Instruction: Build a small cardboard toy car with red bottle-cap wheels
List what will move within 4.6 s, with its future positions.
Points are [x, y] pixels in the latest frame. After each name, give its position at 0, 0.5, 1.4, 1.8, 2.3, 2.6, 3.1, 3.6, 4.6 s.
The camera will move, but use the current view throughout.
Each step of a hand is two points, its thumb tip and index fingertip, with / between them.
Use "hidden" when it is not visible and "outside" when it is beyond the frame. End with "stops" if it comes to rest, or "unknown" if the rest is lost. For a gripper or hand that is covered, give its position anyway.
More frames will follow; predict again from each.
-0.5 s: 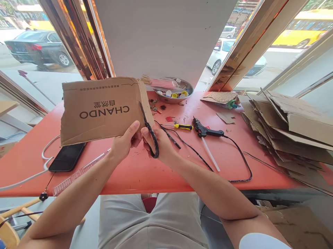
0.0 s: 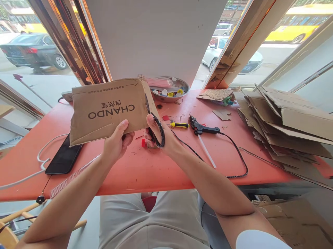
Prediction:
CHANDO printed cardboard sheet: [110, 109] [109, 110] [115, 111] [111, 107] [125, 115] [131, 100] [117, 106] [86, 104] [79, 107]
black-handled scissors: [153, 120] [153, 118] [156, 116] [154, 117] [167, 115] [197, 100] [181, 107] [145, 131] [141, 133]
left hand: [133, 118]/[128, 132] [133, 120]/[130, 131] [138, 124]/[133, 137] [129, 119]/[124, 133] [127, 114]/[116, 132] [135, 131]/[134, 138] [143, 127]/[133, 125] [115, 105]/[110, 111] [120, 114]/[118, 118]
right hand: [136, 105]/[148, 129] [137, 104]/[147, 127] [145, 105]/[151, 130] [141, 106]/[145, 132] [152, 115]/[165, 115] [166, 102]/[179, 107] [153, 107]/[166, 112] [125, 130]/[142, 146] [119, 131]/[144, 143]

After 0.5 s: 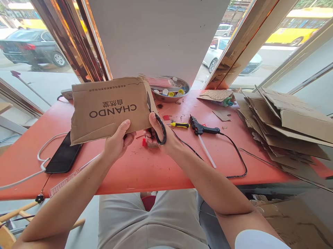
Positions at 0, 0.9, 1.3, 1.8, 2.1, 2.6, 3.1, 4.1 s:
CHANDO printed cardboard sheet: [110, 109] [117, 110] [113, 106] [126, 114] [133, 100] [118, 105] [87, 103] [80, 105]
black-handled scissors: [155, 118] [158, 116] [156, 116] [168, 114] [199, 100] [182, 106] [148, 130] [144, 132]
left hand: [134, 119]/[131, 130] [139, 123]/[134, 136] [130, 118]/[125, 132] [128, 114]/[117, 132] [137, 130]/[135, 138] [144, 126]/[134, 124] [116, 104]/[111, 110] [121, 113]/[119, 117]
right hand: [139, 103]/[148, 127] [147, 105]/[152, 130] [144, 105]/[146, 131] [154, 115]/[166, 115] [167, 102]/[181, 107] [154, 107]/[167, 112] [127, 130]/[143, 146] [121, 130]/[145, 143]

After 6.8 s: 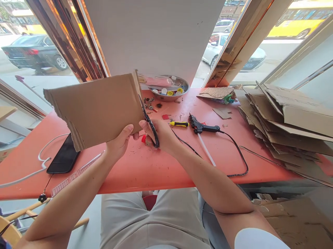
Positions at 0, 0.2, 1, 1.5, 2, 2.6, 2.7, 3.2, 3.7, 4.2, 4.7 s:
CHANDO printed cardboard sheet: [99, 109] [107, 110] [124, 87] [130, 94] [132, 94] [124, 91] [116, 89] [111, 89] [125, 90] [141, 89] [157, 99]
black-handled scissors: [148, 121] [174, 104] [178, 98] [175, 98] [178, 98] [181, 101] [173, 115] [152, 134] [163, 109] [176, 102] [171, 105]
left hand: [141, 124]/[131, 125] [141, 126]/[131, 123] [124, 121]/[117, 120] [117, 113]/[113, 119] [132, 124]/[127, 118] [125, 119]/[116, 113] [121, 115]/[111, 112] [119, 115]/[108, 112] [123, 119]/[114, 113] [115, 106]/[124, 118] [133, 124]/[131, 122]
right hand: [127, 112]/[143, 131] [166, 81]/[164, 110] [155, 109]/[164, 107] [156, 110]/[162, 107] [161, 109]/[168, 106] [167, 112]/[176, 108] [161, 123]/[170, 118] [158, 138]/[155, 138] [151, 118]/[161, 114] [159, 110]/[165, 107] [148, 108]/[160, 110]

